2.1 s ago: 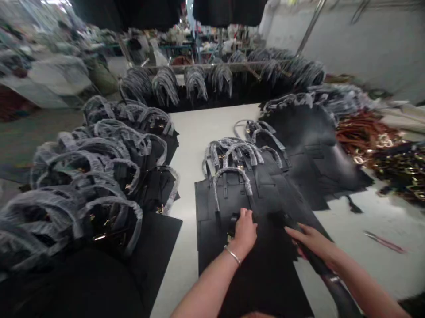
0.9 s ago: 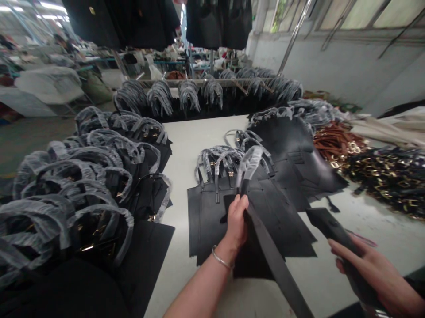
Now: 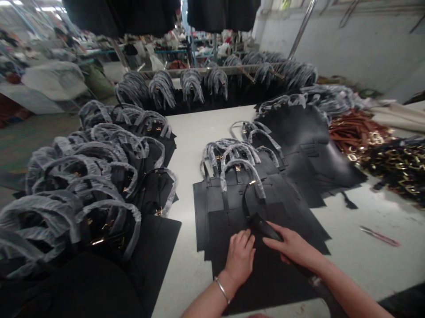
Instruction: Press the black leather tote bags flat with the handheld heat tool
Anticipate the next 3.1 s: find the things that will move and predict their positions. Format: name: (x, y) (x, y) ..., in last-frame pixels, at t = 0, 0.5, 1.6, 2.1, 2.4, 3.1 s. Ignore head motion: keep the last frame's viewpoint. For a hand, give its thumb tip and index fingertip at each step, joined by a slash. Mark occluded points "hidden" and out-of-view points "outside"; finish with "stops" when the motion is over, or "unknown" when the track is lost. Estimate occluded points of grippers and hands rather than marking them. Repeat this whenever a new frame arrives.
black handheld heat tool: (271, 233) (269, 236) (268, 212) (290, 232) (290, 223) (308, 222)
left hand: (253, 250)/(257, 238) (255, 252)/(259, 240) (258, 257)/(264, 248) (261, 255)/(264, 240) (262, 255)/(264, 241) (249, 242)/(256, 235)
right hand: (266, 239)/(264, 225) (261, 240)/(259, 227) (259, 219)/(262, 204) (282, 232)/(281, 221) (282, 224)/(283, 212) (304, 227)/(304, 214)

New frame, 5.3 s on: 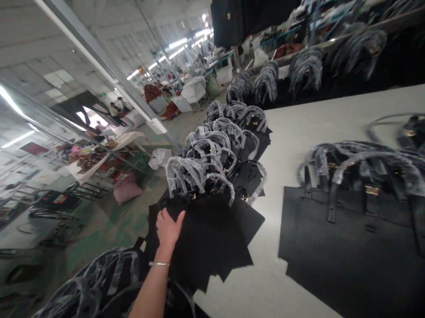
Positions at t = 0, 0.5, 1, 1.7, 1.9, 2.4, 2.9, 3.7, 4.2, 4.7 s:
black leather tote panel with wrapped handle: (196, 238) (224, 236) stops
black leather tote panel with wrapped handle: (362, 252) (362, 252) (362, 252) outside outside outside outside outside outside outside
left hand: (183, 210)/(167, 208) (233, 218)/(225, 208) (337, 216)/(306, 195) (402, 273)/(364, 238) outside/(403, 273) outside outside outside outside outside

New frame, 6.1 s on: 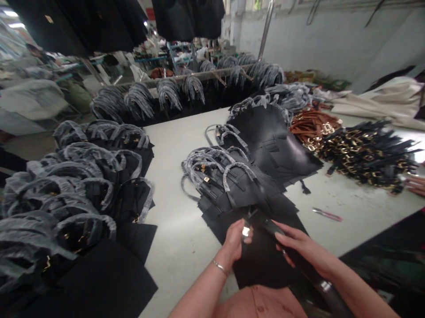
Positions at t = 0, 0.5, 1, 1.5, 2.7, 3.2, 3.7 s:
black handheld heat tool: (279, 233) (278, 238) (274, 243) (271, 239) (369, 233) (350, 232) (285, 227)
black leather tote panel with wrapped handle: (259, 243) (259, 245) (263, 247) (261, 242) (285, 199) (253, 222) (240, 231)
left hand: (247, 218)/(248, 225) (254, 233)/(248, 227) (255, 235)/(254, 227) (253, 235)/(254, 226) (257, 200)/(251, 199) unknown
right hand: (271, 233)/(265, 222) (279, 241)/(274, 228) (270, 242)/(265, 230) (271, 238)/(266, 228) (363, 229)/(368, 225) (342, 230)/(349, 224) (286, 231)/(286, 219)

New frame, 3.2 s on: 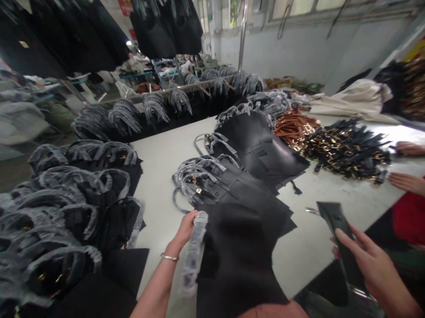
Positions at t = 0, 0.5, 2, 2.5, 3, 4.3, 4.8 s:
black handheld heat tool: (341, 231) (280, 234) (293, 228) (277, 229) (273, 222) (262, 211) (259, 211)
black leather tote panel with wrapped handle: (247, 236) (236, 247) (257, 226) (257, 219) stops
right hand: (333, 231)/(339, 222) (281, 239)/(281, 225) (295, 236)/(295, 223) (280, 237)/(277, 224) (273, 228)/(271, 217) (266, 217)/(262, 209) (260, 221)/(261, 211)

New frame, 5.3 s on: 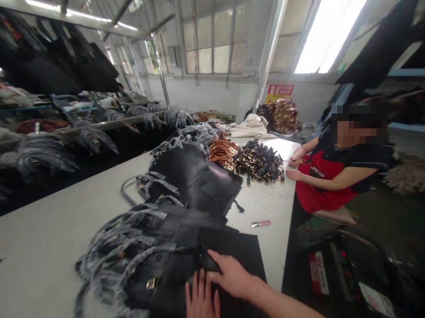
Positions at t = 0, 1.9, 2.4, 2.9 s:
black handheld heat tool: (209, 261) (216, 289) (216, 290) (215, 304)
right hand: (215, 274)/(211, 249) (224, 311)/(214, 290) (225, 311)/(212, 294) outside/(214, 290)

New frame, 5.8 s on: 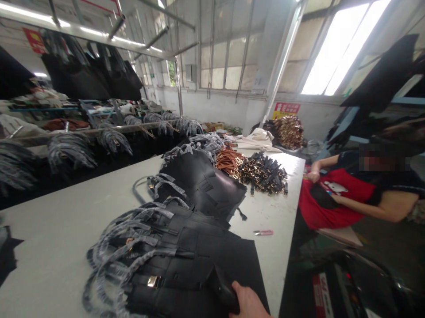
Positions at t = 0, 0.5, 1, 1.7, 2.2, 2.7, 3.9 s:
black handheld heat tool: (224, 292) (228, 296) (231, 295) (238, 282) (252, 281) (251, 275) (250, 252)
black leather tote panel with wrapped handle: (209, 283) (212, 308) (213, 312) outside outside outside outside
right hand: outside/(230, 289) (232, 315)/(235, 306) (234, 316)/(237, 305) (243, 306)/(242, 293) (251, 295)/(255, 281) (248, 282)/(249, 264) (243, 251)/(246, 256)

